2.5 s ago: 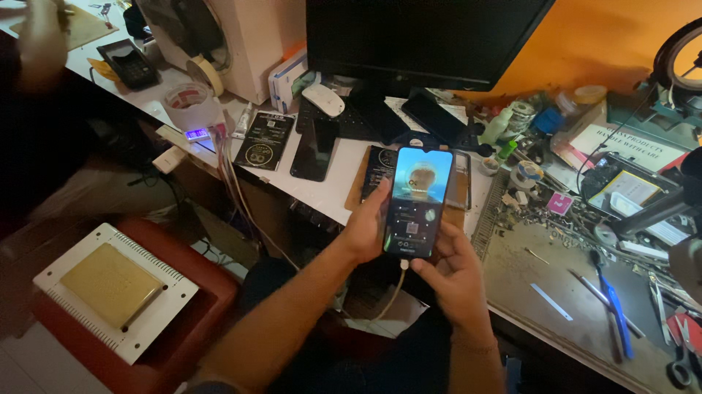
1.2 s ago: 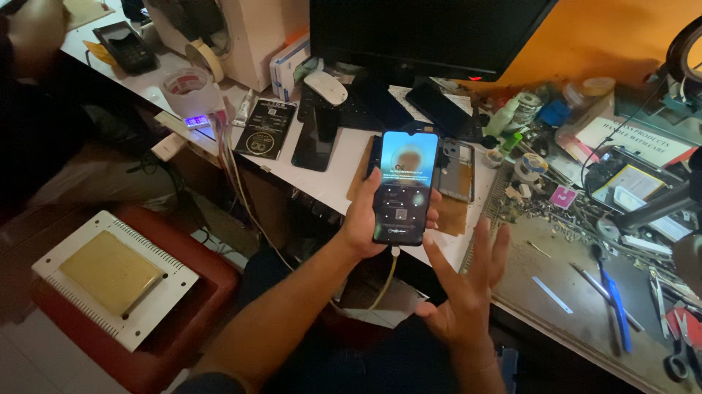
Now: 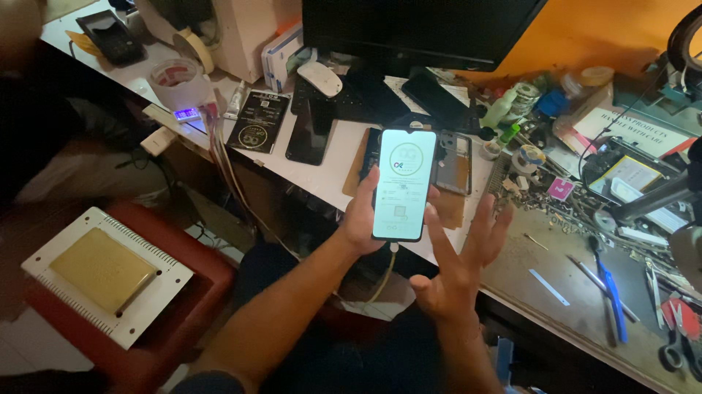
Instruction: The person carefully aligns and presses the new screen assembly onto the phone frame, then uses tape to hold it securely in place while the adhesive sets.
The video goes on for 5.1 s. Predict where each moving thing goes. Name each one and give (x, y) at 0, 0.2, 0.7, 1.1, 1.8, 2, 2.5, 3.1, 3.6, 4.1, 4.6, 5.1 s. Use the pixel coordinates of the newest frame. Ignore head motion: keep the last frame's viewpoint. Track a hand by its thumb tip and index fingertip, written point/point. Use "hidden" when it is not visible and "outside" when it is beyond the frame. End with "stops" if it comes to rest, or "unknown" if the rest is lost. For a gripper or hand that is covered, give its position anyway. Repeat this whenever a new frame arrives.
right hand: (415, 288)/(429, 218) (422, 295)/(435, 228) (420, 300)/(432, 235) (415, 303)/(423, 241) (408, 320)/(410, 254) (400, 319)/(401, 257) (392, 312)/(397, 246) (384, 297)/(396, 229) (389, 301)/(399, 233) (398, 302)/(408, 235) (397, 302)/(405, 238) (394, 307)/(400, 242)

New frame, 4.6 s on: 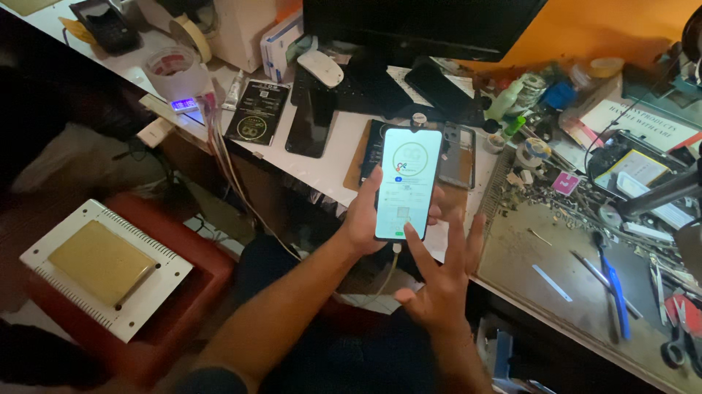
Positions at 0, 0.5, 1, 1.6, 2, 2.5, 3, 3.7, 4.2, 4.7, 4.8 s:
right hand: (398, 301)/(407, 235) (395, 306)/(402, 239) (403, 314)/(409, 246) (407, 289)/(424, 220) (406, 289)/(424, 220) (388, 292)/(400, 223) (387, 295)/(400, 226) (389, 298)/(398, 232) (390, 302)/(399, 236) (404, 300)/(416, 231) (406, 295)/(422, 225)

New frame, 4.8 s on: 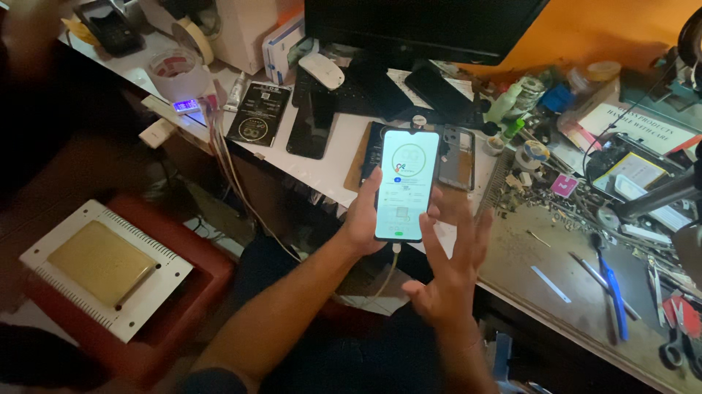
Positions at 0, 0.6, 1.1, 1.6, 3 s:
smartphone with lit screen: (406, 186) (405, 185) (407, 186) (397, 194) (398, 202)
left hand: (379, 172)/(425, 170) (376, 173)/(426, 173) (379, 173)/(426, 172) (372, 170)/(421, 198) (375, 175)/(422, 209)
right hand: (408, 294)/(423, 225) (405, 287)/(422, 219) (387, 309)/(389, 244) (446, 210)/(469, 172) (433, 209)/(471, 164)

